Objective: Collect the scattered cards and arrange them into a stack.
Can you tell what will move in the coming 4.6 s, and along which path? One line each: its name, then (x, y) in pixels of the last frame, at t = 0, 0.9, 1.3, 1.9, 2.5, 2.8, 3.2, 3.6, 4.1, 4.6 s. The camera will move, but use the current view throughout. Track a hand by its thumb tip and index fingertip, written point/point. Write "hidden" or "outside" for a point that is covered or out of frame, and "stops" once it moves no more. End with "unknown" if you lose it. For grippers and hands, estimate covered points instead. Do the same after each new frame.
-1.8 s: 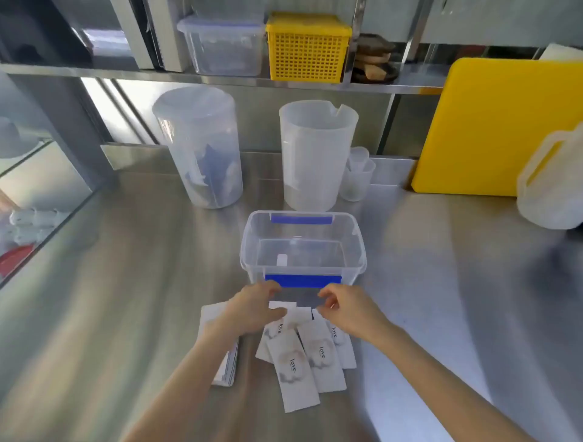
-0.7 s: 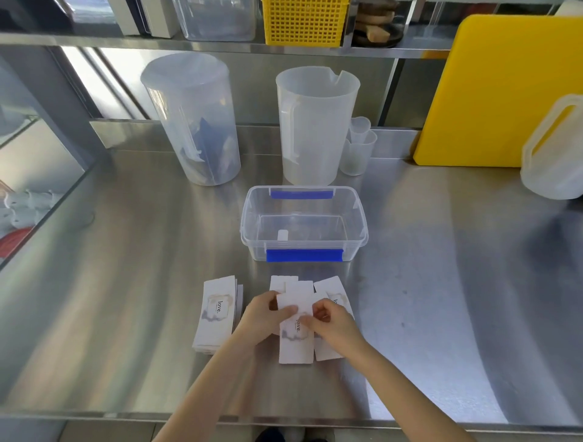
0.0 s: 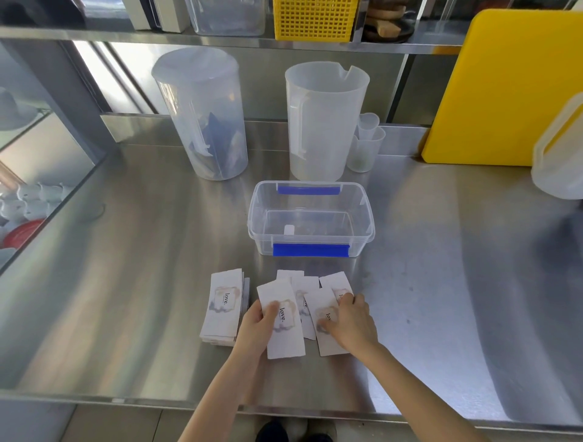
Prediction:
white love card: (281, 318) (278, 324) (271, 327) (273, 325) hidden hidden hidden hidden hidden hidden
white love card: (327, 322) (299, 316) (289, 317) (285, 322) hidden hidden hidden hidden hidden hidden
white love card: (340, 293) (340, 293) (338, 301) (305, 310) (274, 311) (258, 312) (257, 310) (252, 315) hidden hidden
white love card: (304, 303) (304, 303) (304, 303) (304, 303) (300, 308) (292, 303) (287, 287) (258, 308) (226, 319) (227, 314)
white love card: (290, 274) (290, 274) (290, 274) (290, 274) (290, 274) (290, 274) (290, 274) (290, 274) (279, 298) (283, 294)
left hand: (275, 302)/(282, 305) (290, 304)/(288, 300) (280, 303)/(277, 299) (282, 303)/(283, 298) (263, 301)/(263, 290) (249, 302)/(251, 292) (250, 301)/(250, 290) (257, 298)/(260, 286) (232, 307)/(235, 294) (231, 304)/(234, 291)
right hand: (319, 320)/(340, 300) (308, 297)/(311, 305) (331, 307)/(358, 299) (306, 306)/(316, 303) (303, 301)/(319, 294) (291, 309)/(320, 290) (298, 293)/(294, 290) (266, 313)/(266, 309) (279, 299)/(302, 286) (295, 289)/(305, 289)

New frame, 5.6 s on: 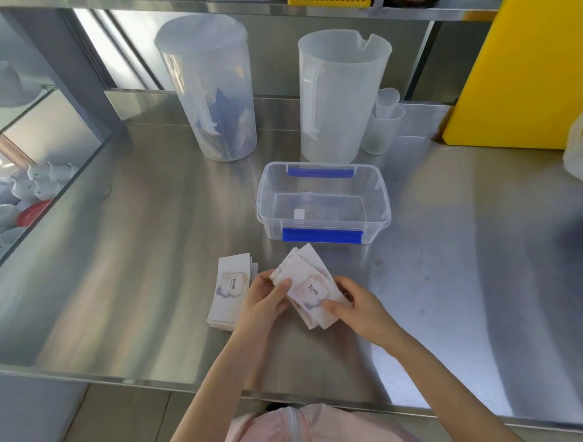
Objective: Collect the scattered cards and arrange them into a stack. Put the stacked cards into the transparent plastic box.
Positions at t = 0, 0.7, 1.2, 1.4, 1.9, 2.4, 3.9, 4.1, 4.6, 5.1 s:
stack of white love cards: (231, 291) (231, 291) (231, 291) (231, 291) (231, 291) (231, 291) (236, 287) (242, 287) (295, 274) (306, 279)
white love card: (312, 290) (328, 280) (324, 276) (323, 271) (323, 276) (314, 251) hidden hidden hidden hidden
left hand: (290, 282)/(289, 276) (313, 303)/(303, 285) (300, 296)/(297, 284) (302, 293)/(295, 278) (300, 292)/(294, 284) (290, 275)/(290, 260) (244, 273)/(249, 284) (253, 274)/(258, 278) (287, 280)/(280, 247) (303, 310)/(277, 261)
right hand: (322, 299)/(319, 286) (344, 302)/(345, 281) (338, 296)/(357, 261) (335, 294)/(338, 272) (339, 295)/(343, 280) (334, 265)/(337, 241) (245, 302)/(246, 296) (251, 305)/(251, 295) (288, 295)/(290, 256) (303, 306)/(299, 249)

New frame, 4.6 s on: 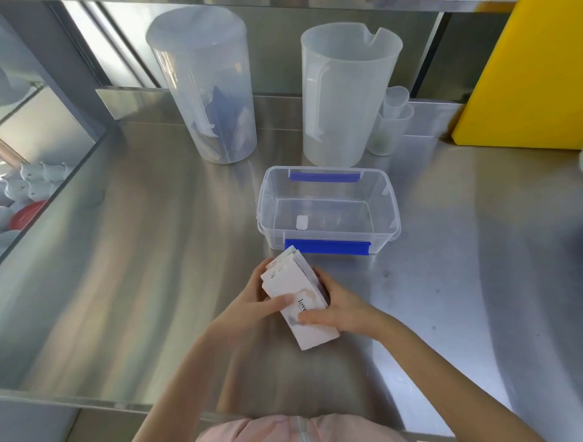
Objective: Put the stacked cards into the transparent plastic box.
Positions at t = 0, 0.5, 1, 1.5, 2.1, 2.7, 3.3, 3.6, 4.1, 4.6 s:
stack of white love cards: (300, 298) (311, 299) (321, 300) (321, 304) (318, 303) (316, 295) (318, 249) (317, 192) (286, 206) (282, 210)
left hand: (290, 298)/(282, 261) (308, 327)/(280, 273) (313, 326)/(279, 260) (313, 325)/(288, 268) (312, 329)/(291, 279) (308, 294)/(292, 272) (311, 235)/(302, 211) (272, 172)/(281, 172) (260, 194)/(263, 185) (261, 194)/(263, 184)
right hand: (292, 316)/(294, 272) (307, 324)/(303, 263) (327, 286)/(335, 245) (326, 333)/(341, 273) (323, 324)/(332, 281) (328, 312)/(335, 277) (309, 253)/(309, 214) (311, 193)/(313, 184) (277, 205)/(279, 216) (270, 207)/(276, 215)

